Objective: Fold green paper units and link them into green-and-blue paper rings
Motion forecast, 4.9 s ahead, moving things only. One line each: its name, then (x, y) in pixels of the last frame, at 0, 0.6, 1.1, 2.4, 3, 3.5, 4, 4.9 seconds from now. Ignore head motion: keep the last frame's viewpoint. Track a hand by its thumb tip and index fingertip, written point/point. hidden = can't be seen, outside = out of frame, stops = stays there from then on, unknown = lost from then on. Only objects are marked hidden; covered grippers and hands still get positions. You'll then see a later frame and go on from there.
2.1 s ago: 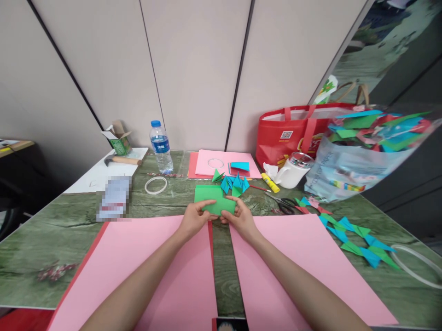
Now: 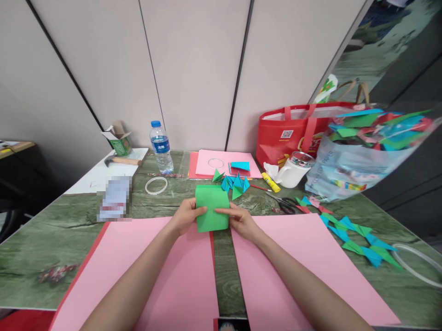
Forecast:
left hand: (212, 209)/(211, 206) (208, 211)/(209, 205) (220, 223)/(221, 203) (222, 216)/(217, 204) (221, 214)/(217, 203) stops
right hand: (228, 219)/(215, 211) (222, 226)/(217, 215) (226, 211)/(229, 217) (224, 212)/(227, 208) stops

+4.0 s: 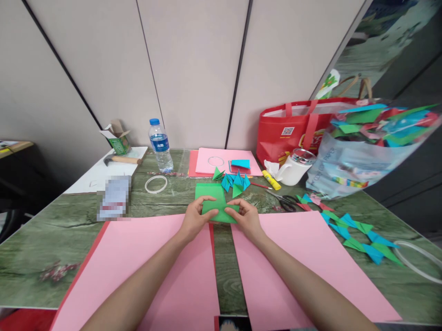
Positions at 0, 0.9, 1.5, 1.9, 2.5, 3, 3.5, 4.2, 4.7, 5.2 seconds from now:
left hand: (220, 211)/(216, 201) (220, 211)/(216, 202) (220, 211)/(215, 204) (220, 211)/(217, 204) (220, 211)/(217, 205) (218, 218)/(223, 210) (220, 220)/(222, 216) (218, 212)/(220, 208) (214, 209)/(215, 204) (213, 208)/(214, 202)
right hand: (226, 209)/(228, 207) (226, 209)/(228, 206) (226, 209)/(228, 207) (226, 208)/(227, 207) (227, 208)/(227, 207) (224, 211)/(225, 210) (225, 211)/(227, 211) (218, 220)/(221, 212) (221, 214)/(223, 210) (224, 212)/(225, 211)

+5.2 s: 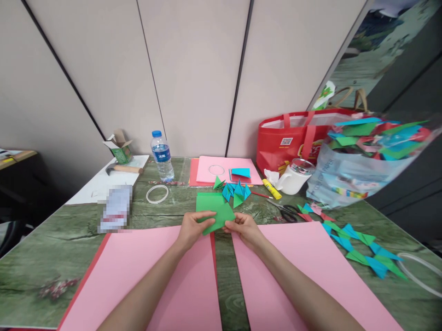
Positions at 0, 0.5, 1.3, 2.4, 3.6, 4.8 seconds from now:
left hand: (215, 220)/(216, 214) (215, 219)/(214, 212) (222, 226)/(215, 207) (224, 226)/(226, 220) (216, 216)/(206, 198) (217, 218)/(213, 195)
right hand: (226, 224)/(227, 222) (229, 218)/(224, 208) (227, 222)/(224, 216) (231, 217)/(229, 210) (229, 221)/(227, 219) (236, 211)/(235, 209)

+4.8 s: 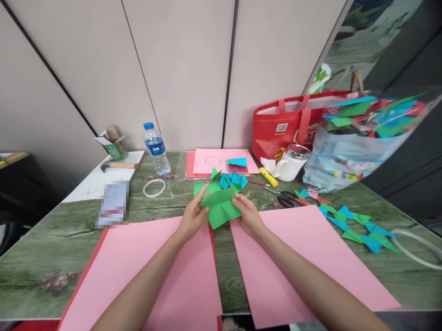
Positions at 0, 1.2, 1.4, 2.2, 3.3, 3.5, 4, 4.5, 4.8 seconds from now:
left hand: (213, 207)/(208, 184) (220, 217)/(221, 207) (220, 213)/(203, 183) (217, 211)/(215, 205) (219, 212)/(214, 208) (218, 211)/(213, 207) (220, 214)/(215, 211) (216, 209)/(211, 205) (219, 212)/(214, 209)
right hand: (232, 199)/(232, 197) (232, 199)/(229, 199) (231, 200)/(226, 200) (220, 219)/(221, 211) (218, 221)/(223, 218) (218, 220)/(223, 217) (217, 218)/(222, 203) (218, 223)/(221, 206) (218, 217)/(223, 212)

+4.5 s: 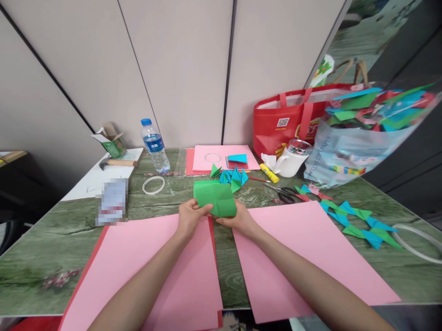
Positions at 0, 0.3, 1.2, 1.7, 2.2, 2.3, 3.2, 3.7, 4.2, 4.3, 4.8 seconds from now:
left hand: (215, 206)/(211, 202) (219, 209)/(213, 206) (210, 204)/(210, 198) (219, 213)/(215, 193) (205, 203)/(210, 198) (207, 203)/(211, 197) (215, 209)/(214, 197) (217, 208)/(218, 198) (222, 214)/(221, 200) stops
right hand: (218, 219)/(220, 203) (218, 213)/(223, 208) (220, 214)/(223, 211) (221, 215)/(222, 210) (228, 203)/(230, 189) (227, 207)/(226, 200) (220, 217)/(218, 212) (220, 211)/(225, 208) (223, 208)/(233, 200) (223, 208)/(235, 196) (223, 208)/(229, 193)

